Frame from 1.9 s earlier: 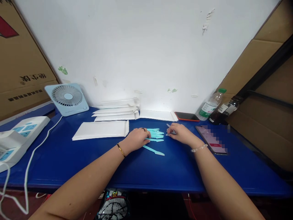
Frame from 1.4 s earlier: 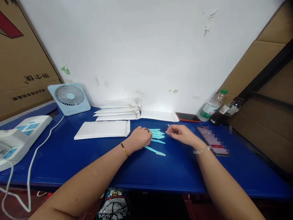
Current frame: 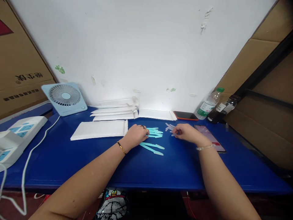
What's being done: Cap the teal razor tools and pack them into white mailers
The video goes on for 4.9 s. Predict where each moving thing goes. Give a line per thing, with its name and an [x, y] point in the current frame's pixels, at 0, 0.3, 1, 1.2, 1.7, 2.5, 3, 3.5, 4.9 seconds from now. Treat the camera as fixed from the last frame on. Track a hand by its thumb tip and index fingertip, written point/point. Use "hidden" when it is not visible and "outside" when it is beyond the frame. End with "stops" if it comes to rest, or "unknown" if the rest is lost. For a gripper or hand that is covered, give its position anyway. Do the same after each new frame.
right hand: [177, 135]/[174, 135] [171, 138]/[171, 138] [161, 140]/[160, 141] [172, 130]/[169, 129] [173, 134]/[172, 135] [166, 131]/[164, 130] [163, 133]/[161, 132] [173, 127]/[171, 127] [166, 134]/[167, 134]

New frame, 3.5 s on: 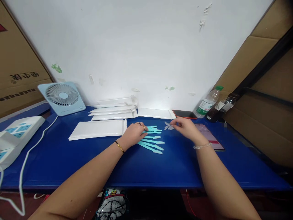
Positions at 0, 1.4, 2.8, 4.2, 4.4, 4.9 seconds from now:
right hand: [172, 126]/[170, 126] [165, 133]/[166, 133] [173, 127]/[170, 125] [173, 124]/[170, 124] [178, 129]/[173, 127] [172, 132]/[169, 130]

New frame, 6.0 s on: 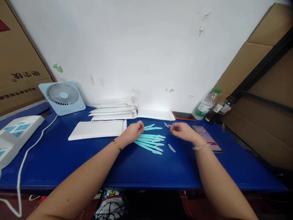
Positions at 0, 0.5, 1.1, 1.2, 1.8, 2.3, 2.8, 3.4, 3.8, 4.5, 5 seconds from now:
teal razor tool: [152, 128] [153, 129] [153, 130] [153, 130] [154, 136] hidden hidden hidden hidden hidden hidden
clear plastic razor cap: [172, 148] [168, 138] [164, 129] [164, 129] hidden hidden hidden hidden hidden hidden hidden
clear plastic razor cap: hidden hidden hidden hidden hidden [172, 127] [170, 124] [160, 125] [158, 126] [156, 127] hidden
right hand: [172, 133]/[171, 133] [170, 142]/[171, 141] [165, 132]/[165, 131] [165, 131]/[165, 130] [165, 130]/[164, 130] [171, 127]/[172, 127] [169, 123]/[169, 124] [161, 128]/[162, 126] [159, 128]/[161, 126] [156, 131]/[157, 128] [168, 124]/[169, 124]

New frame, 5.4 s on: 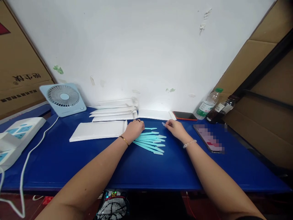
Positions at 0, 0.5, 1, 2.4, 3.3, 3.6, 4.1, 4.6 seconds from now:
bunch of teal razors: [151, 142] [151, 142] [151, 142] [153, 132] [151, 132] [154, 127] stops
clear plastic razor cap: [164, 124] [160, 127] [157, 130] hidden hidden hidden hidden hidden
left hand: [143, 128]/[143, 128] [143, 125]/[144, 128] [148, 130]/[148, 130] [152, 140]/[147, 133] [143, 135]/[143, 133] [147, 134]/[147, 129] [162, 135]/[162, 132] [160, 137]/[156, 138]
right hand: [166, 126]/[166, 127] [163, 127]/[162, 128] [160, 131]/[159, 131] [164, 120]/[158, 121] [156, 125]/[152, 126] [160, 122]/[159, 116] [155, 114]/[150, 109] [154, 116]/[153, 113]

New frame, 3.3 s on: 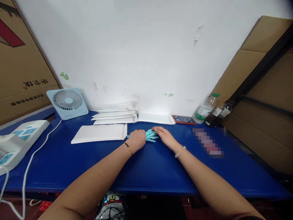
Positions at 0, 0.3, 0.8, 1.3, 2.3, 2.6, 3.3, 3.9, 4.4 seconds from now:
white padded mailer: [100, 133] [100, 133] [100, 133] [100, 133] [100, 133] [100, 133] [106, 137] [138, 130] [129, 129]
bunch of teal razors: [150, 135] [153, 130] [153, 132] [153, 130] [156, 131] [159, 126] [163, 126] [162, 107] hidden
left hand: [142, 139]/[143, 136] [146, 138]/[147, 133] [160, 138]/[160, 136] [159, 140]/[155, 141] [159, 141]/[157, 141] [144, 149]/[147, 129] [119, 143]/[120, 131] [148, 132]/[151, 120] [142, 130]/[145, 114]
right hand: [155, 129]/[152, 129] [158, 125]/[158, 120] [153, 118]/[149, 113] [152, 120]/[151, 117] [149, 125]/[152, 119] [154, 120]/[154, 120] [163, 115]/[163, 123] [151, 104]/[150, 111] [149, 103]/[142, 100]

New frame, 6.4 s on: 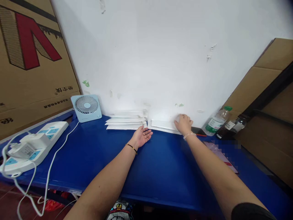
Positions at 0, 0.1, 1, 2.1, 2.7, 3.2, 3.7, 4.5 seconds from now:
white padded mailer: [127, 112] [127, 112] [142, 122] [153, 108] [157, 113] [121, 138] stops
teal razor tool: hidden hidden hidden [163, 144] [163, 144] [163, 144] [169, 146] [166, 147]
left hand: [144, 126]/[147, 128] [144, 127]/[147, 128] [136, 115]/[135, 113] [162, 110]/[154, 93] [161, 120]/[161, 101] [128, 152]/[139, 131] [162, 143]/[162, 139] [158, 142]/[158, 144]
right hand: [175, 120]/[177, 116] [164, 117]/[163, 113] [167, 131]/[166, 132] [169, 138]/[165, 133] [166, 141]/[164, 133] [177, 136]/[174, 131] [177, 145]/[177, 145] [176, 147]/[176, 148]

